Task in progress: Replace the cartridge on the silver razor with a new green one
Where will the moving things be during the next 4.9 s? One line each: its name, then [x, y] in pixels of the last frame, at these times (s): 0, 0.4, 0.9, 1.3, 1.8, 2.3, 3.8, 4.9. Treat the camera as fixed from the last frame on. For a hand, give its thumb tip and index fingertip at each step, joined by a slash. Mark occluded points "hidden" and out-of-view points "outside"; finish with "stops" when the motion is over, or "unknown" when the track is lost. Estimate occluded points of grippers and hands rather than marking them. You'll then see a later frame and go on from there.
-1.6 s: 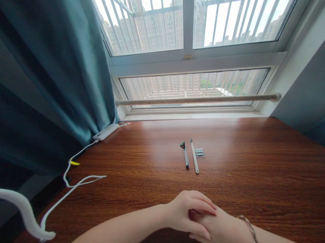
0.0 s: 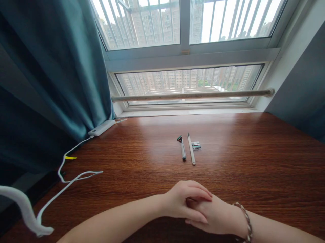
silver razor handle: [183, 150] [183, 150] [183, 150] [183, 150] [183, 150] [180, 148] [176, 163] [174, 162]
green razor cartridge: [179, 138] [179, 138] [179, 138] [179, 138] [179, 138] [177, 139] [185, 152] [185, 155]
left hand: [208, 235]/[215, 203] [208, 234]/[215, 202] [208, 235]/[216, 203] [209, 235]/[216, 202] [185, 165]/[188, 157] [179, 156]/[182, 157] [179, 156]/[182, 166] [174, 150]/[182, 160]
right hand: [189, 221]/[180, 209] [188, 222]/[181, 209] [188, 222]/[180, 207] [189, 221]/[180, 209] [188, 176]/[182, 172] [184, 156]/[180, 155] [187, 160]/[182, 147] [186, 155]/[188, 149]

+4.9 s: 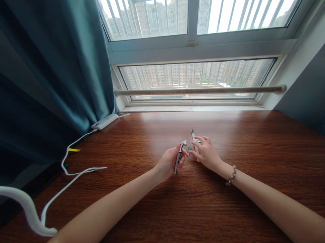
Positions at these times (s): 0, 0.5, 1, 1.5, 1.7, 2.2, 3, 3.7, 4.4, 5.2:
silver razor handle: [179, 157] [180, 153] [181, 153] [181, 150] [181, 150] [181, 150] [177, 149] [178, 146] [181, 153] [182, 158]
white toothbrush: [196, 145] [198, 135] [206, 147] [205, 144] [203, 147] [204, 145] [203, 148] [204, 147] [203, 148] [200, 149]
left hand: [179, 145]/[188, 156] [183, 155]/[187, 146] [182, 156]/[184, 154] [181, 153]/[183, 152] [182, 154]/[184, 152] [182, 153]/[183, 152] [181, 153]/[180, 156] [179, 150]/[181, 154] [179, 153]/[184, 162] [183, 155]/[187, 158]
right hand: [190, 152]/[192, 146] [200, 145]/[202, 146] [218, 160]/[212, 153] [216, 157]/[210, 149] [215, 158]/[209, 150] [216, 157]/[210, 149] [213, 160]/[208, 150] [214, 159]/[209, 150] [214, 163]/[207, 152] [214, 162]/[207, 151]

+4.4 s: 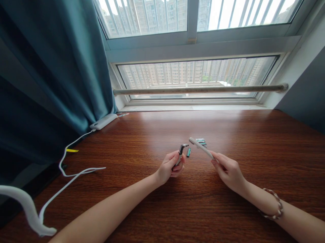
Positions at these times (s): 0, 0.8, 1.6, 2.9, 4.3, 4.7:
silver razor handle: [180, 155] [181, 160] [181, 155] [178, 160] [180, 163] [181, 162]

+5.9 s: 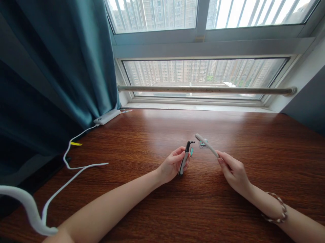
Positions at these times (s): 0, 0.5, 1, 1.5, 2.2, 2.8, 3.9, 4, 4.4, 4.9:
white toothbrush: [208, 146] [206, 148] [206, 150] [204, 151] [203, 150] [208, 146] [205, 148] [206, 148] [203, 151] [204, 151]
left hand: [186, 153]/[187, 154] [187, 154]/[188, 153] [188, 154]/[188, 153] [189, 156]/[187, 152] [186, 152]/[188, 153] [186, 151]/[191, 156] [185, 155]/[195, 159] [186, 155]/[195, 160] [185, 156]/[195, 162] [187, 159]/[196, 164]
right hand: [220, 162]/[214, 153] [219, 164]/[212, 155] [219, 163]/[211, 154] [218, 164]/[210, 154] [217, 163]/[211, 153] [219, 162]/[214, 153] [218, 162]/[212, 155] [218, 162]/[212, 156] [217, 164]/[210, 161] [218, 164]/[212, 163]

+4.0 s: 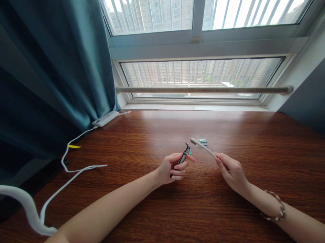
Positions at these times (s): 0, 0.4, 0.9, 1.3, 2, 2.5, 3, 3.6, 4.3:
left hand: [184, 155]/[194, 160] [184, 156]/[193, 162] [185, 159]/[194, 164] [186, 162]/[195, 166] [189, 160]/[188, 155] [189, 161]/[188, 155] [186, 155]/[191, 150] [183, 150]/[190, 150] [184, 149]/[186, 151]
right hand: [217, 162]/[210, 156] [215, 164]/[209, 161] [216, 164]/[210, 162] [218, 165]/[210, 162] [219, 164]/[215, 164] [216, 162]/[212, 164] [215, 163]/[213, 162] [218, 156]/[213, 158] [213, 157]/[211, 156]

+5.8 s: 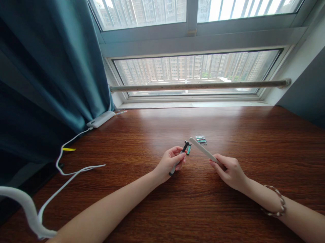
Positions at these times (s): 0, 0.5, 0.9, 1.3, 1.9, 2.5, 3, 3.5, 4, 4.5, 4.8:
silver razor handle: [179, 159] [180, 159] [186, 162] [186, 151] [182, 143] [183, 150] [183, 150] hidden hidden hidden hidden
white toothbrush: [205, 152] [216, 140] [210, 147] [209, 150] [206, 152] [189, 155] [174, 145] [183, 152] [183, 151] [191, 141] [190, 140]
green razor cartridge: [189, 150] [189, 150] [189, 150] [189, 150] [189, 150] [189, 150] [189, 151] [194, 147] [193, 147] [208, 135] [208, 134]
left hand: [186, 153]/[187, 153] [185, 154]/[188, 153] [187, 154]/[188, 153] [184, 148]/[182, 151] [182, 143]/[179, 140] [192, 142]/[195, 154] [182, 138]/[181, 143] [194, 147]/[199, 152] [195, 145]/[198, 152] [193, 143]/[194, 153] [192, 142]/[192, 152]
right hand: [212, 163]/[213, 167] [220, 153]/[212, 157] [214, 155]/[213, 151] [212, 155]/[211, 156] [211, 156]/[209, 159] [190, 158]/[189, 155] [189, 154]/[189, 138] [195, 155]/[197, 137] [195, 154]/[194, 143] [213, 138]/[203, 132] [214, 138]/[205, 132]

